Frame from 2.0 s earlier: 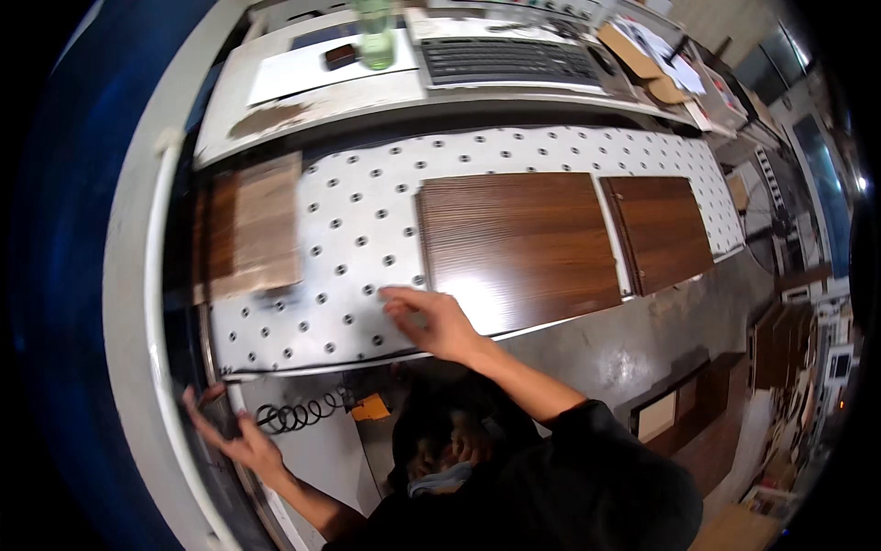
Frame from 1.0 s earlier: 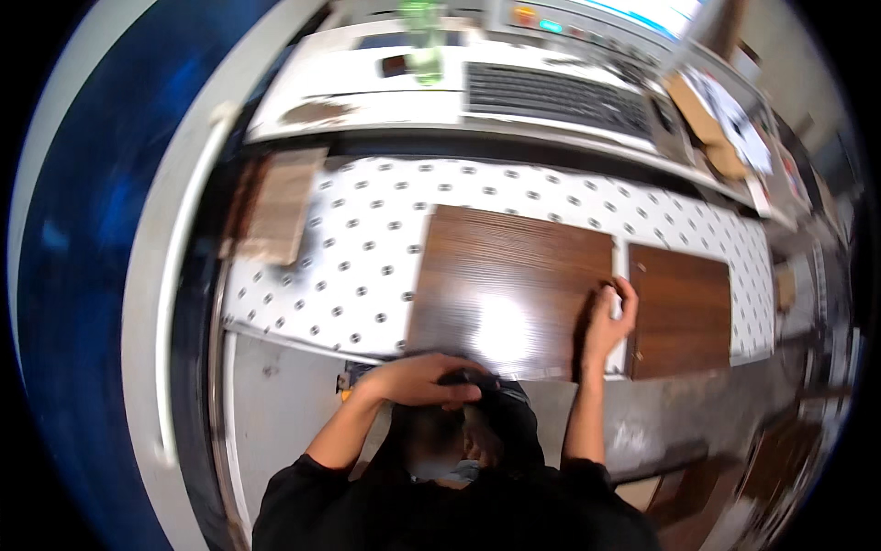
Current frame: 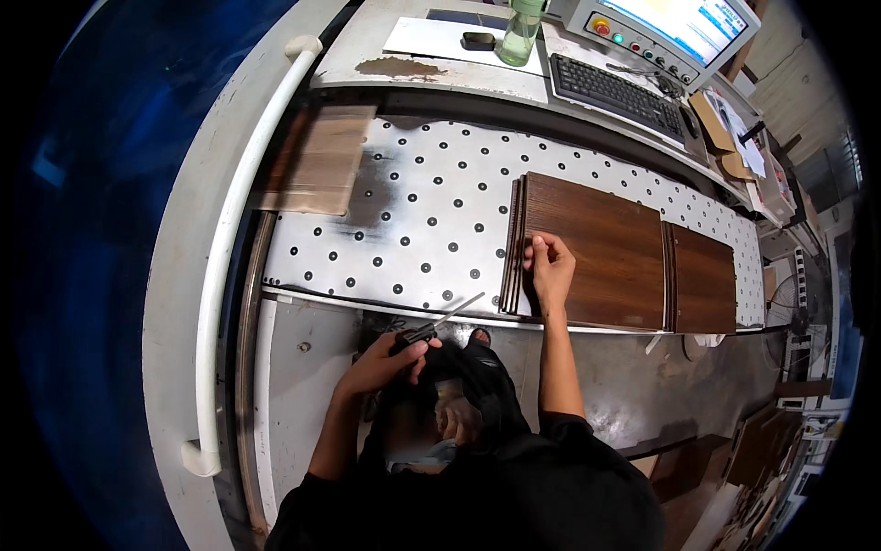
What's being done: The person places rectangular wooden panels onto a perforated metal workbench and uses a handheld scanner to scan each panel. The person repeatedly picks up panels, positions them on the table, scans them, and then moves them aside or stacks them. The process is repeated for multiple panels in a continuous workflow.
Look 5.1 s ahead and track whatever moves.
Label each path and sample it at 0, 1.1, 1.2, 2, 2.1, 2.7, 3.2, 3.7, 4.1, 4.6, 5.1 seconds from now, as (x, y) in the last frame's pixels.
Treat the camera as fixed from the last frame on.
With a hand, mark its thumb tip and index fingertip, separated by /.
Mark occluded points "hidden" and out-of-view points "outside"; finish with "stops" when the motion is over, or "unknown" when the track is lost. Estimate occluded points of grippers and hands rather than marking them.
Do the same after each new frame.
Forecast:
black air blow gun: (416, 336) (443, 349) (444, 350) (484, 282) (505, 269) (460, 311) (507, 263) (511, 275) (511, 313) (509, 244) (383, 295)
dark brown wooden panel: (279, 149) hidden hidden hidden hidden hidden hidden (320, 150) (334, 153) (374, 217) (382, 230)
left hand: (424, 345)/(438, 347) (453, 365)/(462, 356) (455, 366)/(464, 356) (480, 301)/(462, 265) (448, 295)/(433, 258) (337, 248)/(331, 241) (315, 254)/(327, 244) (332, 190)/(322, 175) (358, 164)/(345, 147) (422, 250)/(401, 225) (398, 295)/(392, 275)
right hand: (538, 238)/(531, 236) (530, 222)/(530, 223) (531, 222)/(530, 224) (462, 311)/(473, 272) (494, 288)/(483, 269) (462, 329)/(449, 333) (513, 279)/(482, 274) (512, 284)/(493, 295) (519, 323)/(495, 334) (500, 252)/(503, 271) (429, 346)/(409, 292)

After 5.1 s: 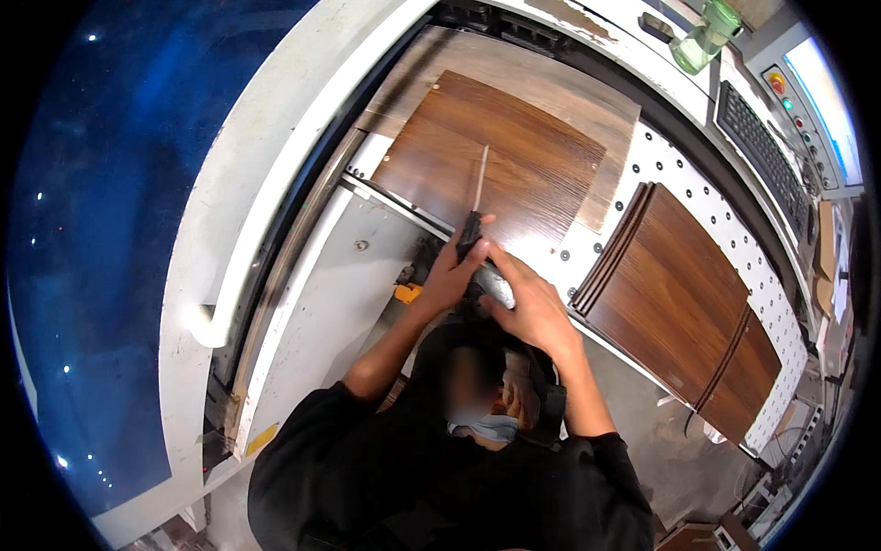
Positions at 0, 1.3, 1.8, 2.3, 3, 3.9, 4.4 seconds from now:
black air blow gun: (469, 237) (264, 225) (230, 275) (245, 285) stops
dark brown wooden panel: (489, 168) (489, 168) (489, 168) (496, 157) (638, 277) (748, 379) (746, 378)
left hand: (484, 242)/(485, 218) (285, 221)/(295, 203) (215, 261)/(163, 290) (413, 147)/(396, 119) (553, 225)/(549, 204) (485, 194)/(476, 162) (489, 173)/(460, 133)
right hand: (489, 306)/(495, 244) (508, 263)/(532, 235) (509, 264)/(533, 235) (500, 258)/(531, 235) (669, 366)/(670, 364) (707, 375)/(729, 372) (710, 368)/(730, 373)

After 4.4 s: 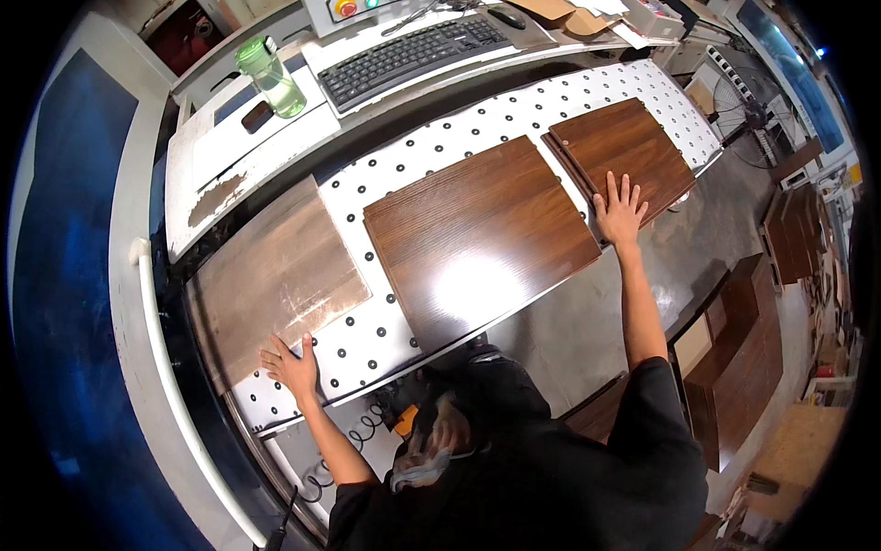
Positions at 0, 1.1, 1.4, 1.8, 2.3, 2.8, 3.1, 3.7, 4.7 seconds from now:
dark brown wooden panel: (479, 234) (421, 252) (273, 311) (224, 322) (206, 307) (209, 310) (212, 310) (210, 317) (207, 328)
left hand: (308, 337)/(271, 337) (258, 351)/(229, 345) (217, 360)/(214, 360) (271, 349)/(246, 371) (243, 331)/(221, 351) (240, 334)/(216, 358) (240, 333)/(214, 358) (239, 339)/(216, 359) (238, 340)/(218, 360)
right hand: (595, 197)/(612, 174) (482, 232)/(490, 211) (336, 328)/(333, 304) (373, 373)/(353, 354) (371, 375)/(352, 354) (339, 366)/(321, 336) (307, 326)/(291, 288) (287, 339)/(271, 315) (259, 357)/(242, 325)

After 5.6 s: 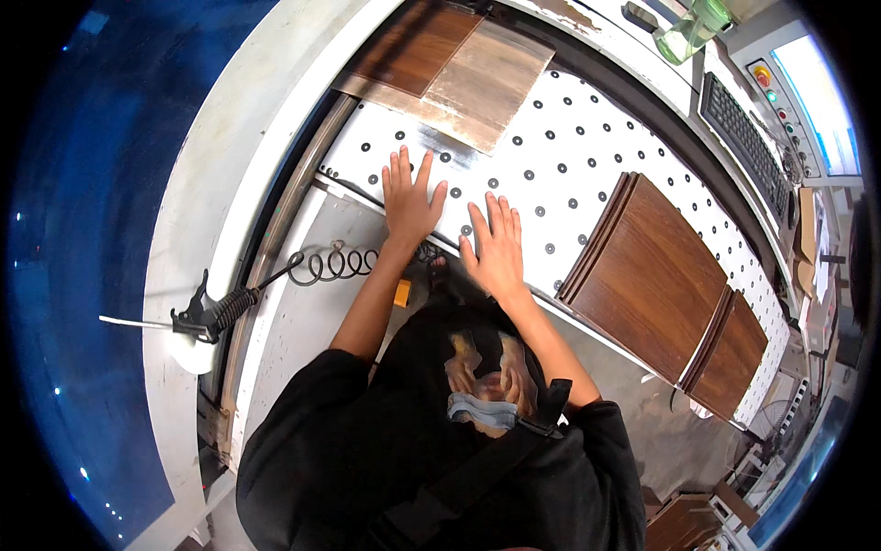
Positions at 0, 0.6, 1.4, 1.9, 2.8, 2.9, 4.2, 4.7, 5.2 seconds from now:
black air blow gun: (212, 314) (212, 314) (212, 314) (212, 314) (212, 314) (212, 314) (190, 272) (405, 220) (543, 294)
left hand: (444, 185)/(429, 153) (445, 181)/(430, 151) (503, 224)/(524, 226) (523, 252)/(533, 245) (538, 282)/(538, 273) (538, 282)/(538, 273) (207, 245)/(156, 273) (423, 210)/(427, 189) (569, 312)/(564, 293)
right hand: (465, 237)/(475, 204) (466, 234)/(476, 201) (481, 276)/(482, 258) (488, 293)/(487, 281) (494, 311)/(496, 296) (494, 312)/(496, 296) (491, 285)/(487, 257) (531, 262)/(534, 240) (662, 314)/(661, 314)

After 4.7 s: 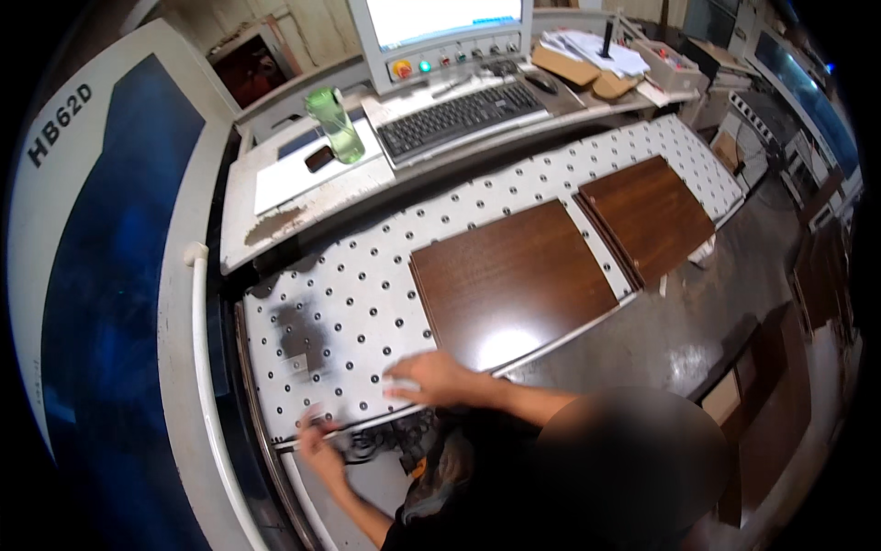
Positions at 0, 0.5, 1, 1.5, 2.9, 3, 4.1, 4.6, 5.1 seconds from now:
black air blow gun: (322, 435) (435, 394) (450, 384) (456, 343) (438, 364) (435, 362) (444, 358) (465, 326) (389, 399)
dark brown wooden panel: (208, 369) (208, 369) (208, 369) (208, 369) (266, 319) (264, 320) (316, 341) stops
left hand: (315, 424)/(313, 410) (450, 389)/(444, 380) (470, 376)/(465, 358) (426, 368)/(377, 337) (314, 322)/(295, 310) (314, 322)/(296, 310) (344, 355)/(341, 348) (385, 349)/(376, 338) (394, 389)/(402, 381)
right hand: (391, 393)/(389, 376) (538, 294)/(541, 293) (522, 301)/(518, 289) (445, 351)/(447, 317) (428, 365)/(423, 362) (428, 366)/(422, 362) (431, 359)/(427, 362) (451, 344)/(451, 341) (441, 335)/(433, 327)

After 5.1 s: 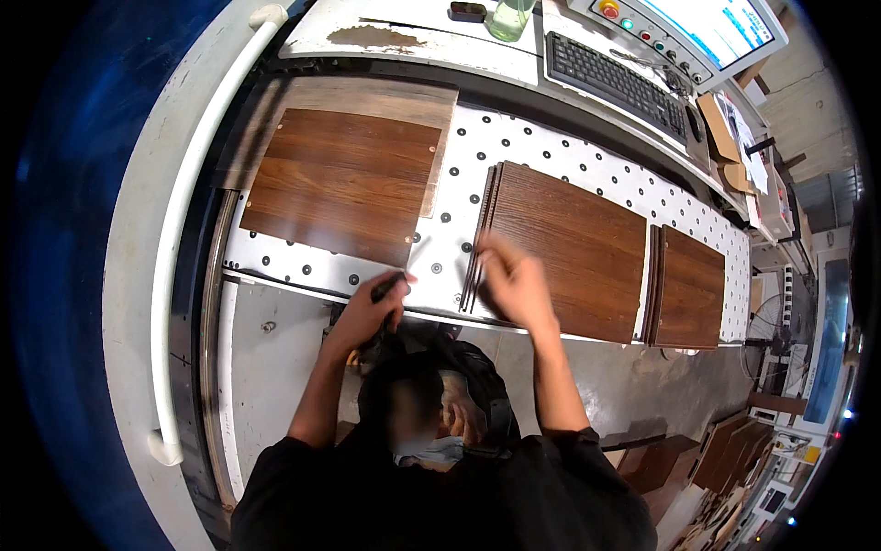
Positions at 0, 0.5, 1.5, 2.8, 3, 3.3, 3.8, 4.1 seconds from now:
black air blow gun: (387, 288) (321, 298) (277, 286) (183, 395) stops
dark brown wooden panel: (344, 182) (344, 182) (344, 182) (346, 186) (369, 204) (537, 245) (678, 299) (694, 297)
left hand: (408, 286)/(417, 280) (335, 302)/(330, 295) (289, 290)/(296, 280) (259, 189)/(246, 189) (265, 199)/(264, 215) (416, 226)/(400, 213) (556, 310)/(555, 256) (403, 209)/(382, 173)
right hand: (490, 262)/(484, 247) (537, 226)/(529, 222) (391, 274)/(399, 240) (384, 259)/(397, 232) (429, 280)/(432, 261) (587, 325)/(585, 320) (623, 322)/(647, 311) (646, 310)/(663, 298)

